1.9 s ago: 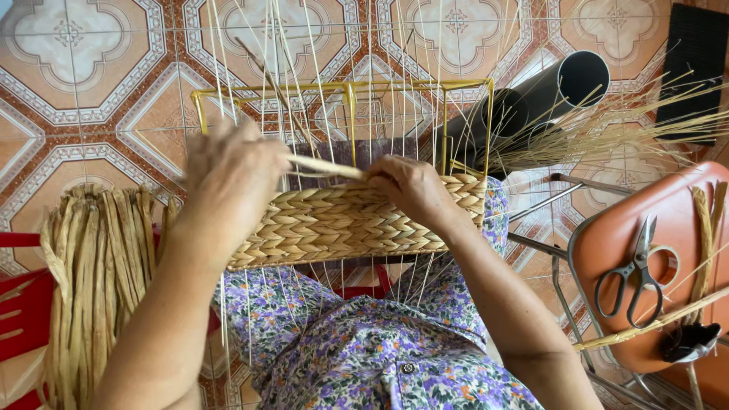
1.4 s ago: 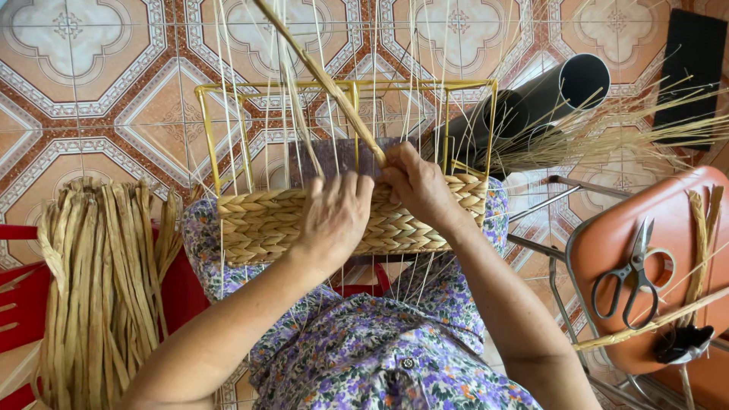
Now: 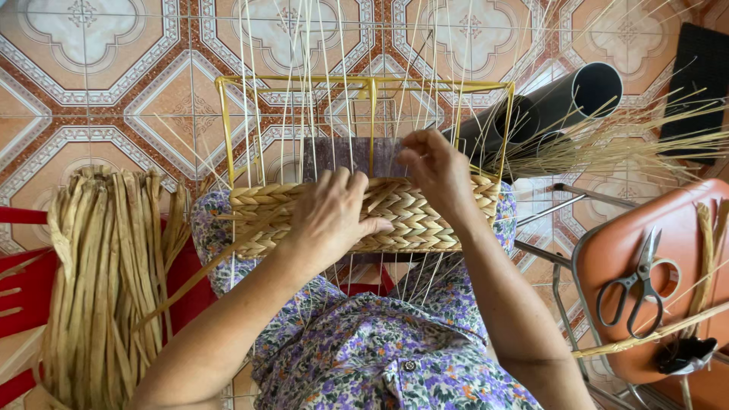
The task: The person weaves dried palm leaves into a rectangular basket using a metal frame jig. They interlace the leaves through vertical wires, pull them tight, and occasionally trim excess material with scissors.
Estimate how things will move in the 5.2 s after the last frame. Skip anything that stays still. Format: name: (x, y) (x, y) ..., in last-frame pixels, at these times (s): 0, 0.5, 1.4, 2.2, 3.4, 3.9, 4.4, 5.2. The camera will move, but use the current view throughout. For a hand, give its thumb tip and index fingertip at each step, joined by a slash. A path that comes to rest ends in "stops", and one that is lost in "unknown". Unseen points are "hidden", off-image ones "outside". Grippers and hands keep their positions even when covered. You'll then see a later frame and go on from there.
woven basket on gold metal frame: (364, 188) (365, 192) (372, 188) (378, 195) (379, 196) (379, 203) (378, 192) (375, 194)
dried palm leaf strand: (211, 268) (323, 196) (345, 211) (326, 264) (326, 264) (326, 264) (358, 189) (252, 210)
short dried palm leaf strand: hidden (340, 148) (394, 72) (332, 205) (287, 226) stops
left hand: (385, 221)/(356, 177) (315, 153)/(296, 140) (370, 159)/(381, 148) (284, 192)/(270, 191) (263, 236)/(256, 221) (272, 224)/(266, 210) (333, 216)/(346, 207) (372, 168)/(375, 169)
right hand: (401, 160)/(401, 148) (379, 175)/(378, 170) (382, 161)/(383, 159) (510, 207)/(510, 191) (507, 200)/(509, 189) (506, 191)/(511, 175) (399, 192)/(391, 171) (376, 174)/(374, 175)

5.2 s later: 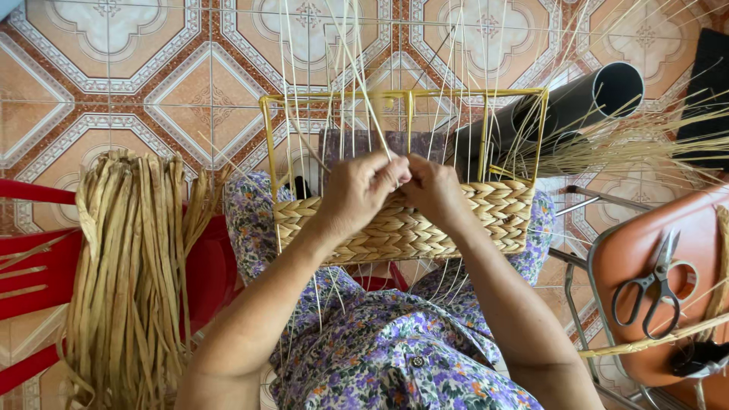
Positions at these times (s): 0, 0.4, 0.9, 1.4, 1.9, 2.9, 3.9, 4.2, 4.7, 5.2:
dried palm leaf strand: (281, 204) (226, 213) (195, 233) (216, 223) (344, 212) (297, 258) (224, 220) (222, 220) (369, 210) (309, 278)
short dried palm leaf strand: (310, 151) (403, 134) (396, 115) (388, 97) (267, 208) (268, 206) (268, 206) (268, 201) (271, 195) (272, 197)
long dried palm leaf strand: hidden hidden hidden hidden hidden hidden hidden (386, 93) (211, 230) (211, 228)
left hand: (402, 168)/(404, 170) (374, 210)/(358, 187) (350, 186)/(351, 188) (380, 164)/(374, 169) (332, 200)/(326, 197) (159, 230)/(151, 230) (362, 208)/(363, 199) (364, 206)/(360, 191) (367, 197)/(367, 187) (371, 200)/(366, 192)
right hand: (401, 175)/(399, 176) (393, 170)/(397, 165) (372, 190)/(369, 182) (383, 181)/(387, 177) (371, 182)/(371, 176) (426, 197)/(416, 191) (382, 209)/(386, 209) (379, 185)/(381, 173) (390, 199)/(392, 197) (391, 207)/(394, 202)

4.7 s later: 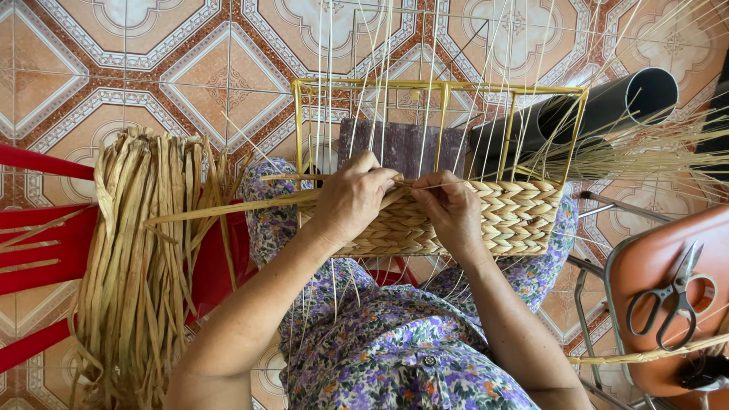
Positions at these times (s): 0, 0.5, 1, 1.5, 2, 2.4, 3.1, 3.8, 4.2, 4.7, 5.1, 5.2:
dried palm leaf strand: (390, 199) (325, 264) (313, 277) (201, 225) (390, 132) (235, 192) (224, 197) (278, 210) (311, 204) (231, 236) (233, 167) (224, 144)
short dried palm leaf strand: (296, 177) (297, 179) (298, 161) (302, 156) (305, 152) hidden hidden (327, 213) (327, 219) hidden hidden hidden
long dried palm leaf strand: (233, 208) (235, 206) (227, 216) (211, 242) (330, 211) (348, 207) (343, 180) (216, 91) (176, 194) (177, 201) (174, 208) (174, 206)
left hand: (392, 186)/(393, 175) (396, 189)/(392, 180) (389, 192)/(384, 175) (344, 194)/(360, 190) (381, 167)/(385, 155) (346, 177)/(341, 170) (348, 190)/(342, 165) (290, 93)/(331, 101) (317, 173)/(308, 166) (343, 180)/(339, 166) (339, 167)/(343, 165) (338, 170)/(332, 165)
right hand: (416, 189)/(419, 188) (417, 197)/(421, 192) (406, 169)/(408, 168) (394, 179)/(389, 163) (397, 169)/(393, 160) (382, 179)/(378, 173) (362, 186)/(358, 177) (368, 164)/(369, 162) (365, 167)/(365, 163) (372, 160)/(373, 155) (349, 181)/(350, 175) (345, 178)/(351, 173)

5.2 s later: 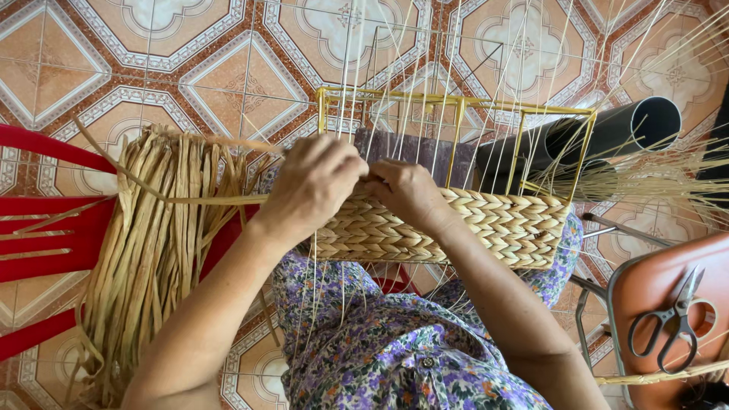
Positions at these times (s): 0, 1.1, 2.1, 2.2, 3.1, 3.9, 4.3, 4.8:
dried palm leaf strand: (251, 145) (225, 212) (228, 190) (308, 193) (294, 222) (201, 203) (341, 98) (230, 199)
long dried palm leaf strand: (199, 200) (191, 232) (237, 143) (245, 133) (113, 157) (159, 274) (174, 279) (300, 252)
left hand: (361, 175)/(356, 170) (322, 191)/(313, 185) (344, 158)/(349, 160) (342, 126)/(348, 134) (288, 158)/(254, 88) (312, 194)/(307, 179) (332, 164)/(331, 166) (304, 188)/(296, 179)
right hand: (364, 183)/(370, 179) (365, 171)/(369, 165) (358, 171)/(355, 159) (359, 170)/(360, 164) (344, 180)/(340, 179) (320, 194)/(319, 186) (342, 175)/(343, 168) (329, 190)/(325, 177)

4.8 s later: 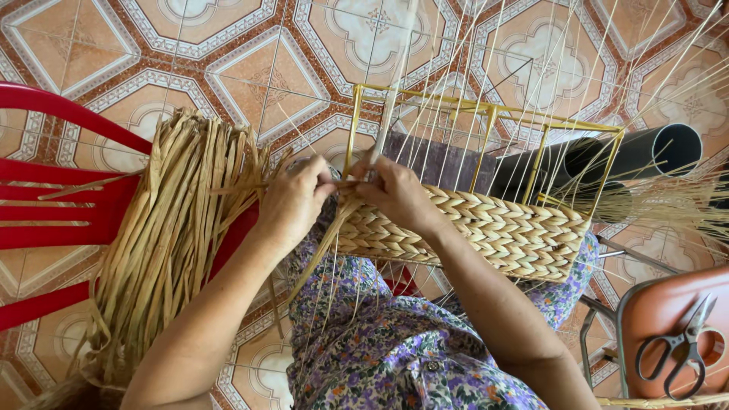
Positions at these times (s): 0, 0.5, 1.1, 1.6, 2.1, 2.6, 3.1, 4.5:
dried palm leaf strand: (262, 186) (270, 175) (342, 194) (307, 222) (307, 241) (294, 237) (295, 226) (295, 226)
long dried palm leaf strand: (325, 245) (302, 184) (271, 101) (260, 110) (301, 82) (403, 81) (388, 83) (162, 181)
left hand: (335, 182)/(328, 172) (329, 196)/(335, 187) (350, 200)/(337, 188) (331, 180)/(342, 185) (331, 192)/(340, 204) (319, 178)/(326, 185) (300, 177)/(302, 194) (320, 269)/(319, 257)
right hand: (360, 186)/(357, 173) (369, 165)/(365, 159) (360, 164)/(370, 151) (324, 200)/(352, 185) (357, 164)/(355, 159) (362, 175)/(350, 150) (365, 159)/(356, 152) (301, 180)/(310, 179)

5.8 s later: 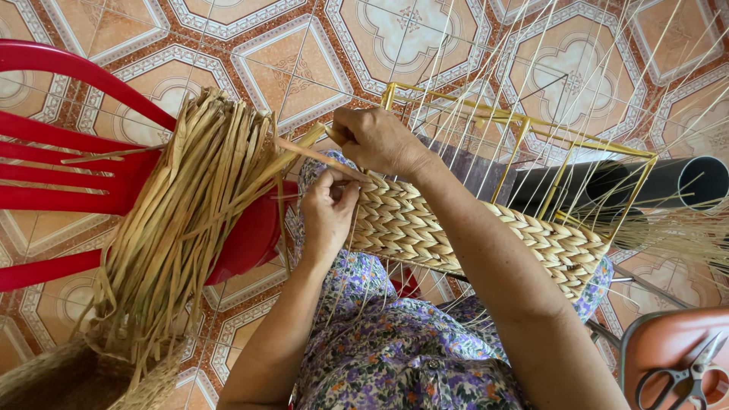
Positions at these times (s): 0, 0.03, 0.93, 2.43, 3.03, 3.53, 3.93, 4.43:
dried palm leaf strand: (321, 157) (328, 161) (305, 167) (255, 166) (319, 181) (370, 193) (409, 202) hidden
long dried palm leaf strand: (273, 169) (273, 169) (290, 158) (318, 121) (309, 163) (280, 217) (575, 196) (476, 55)
left hand: (356, 184)/(357, 179) (356, 184)/(358, 179) (354, 174)/(350, 168) (370, 176)/(366, 162) (369, 181)/(386, 184) (373, 174)/(388, 167) (394, 171)/(392, 165) (381, 163)/(384, 160)
right hand: (346, 140)/(346, 137) (345, 140)/(347, 137) (355, 136)/(352, 140) (392, 174)/(386, 173) (392, 204)/(396, 199) (413, 183)/(411, 178) (491, 197)/(480, 178) (431, 148)/(420, 150)

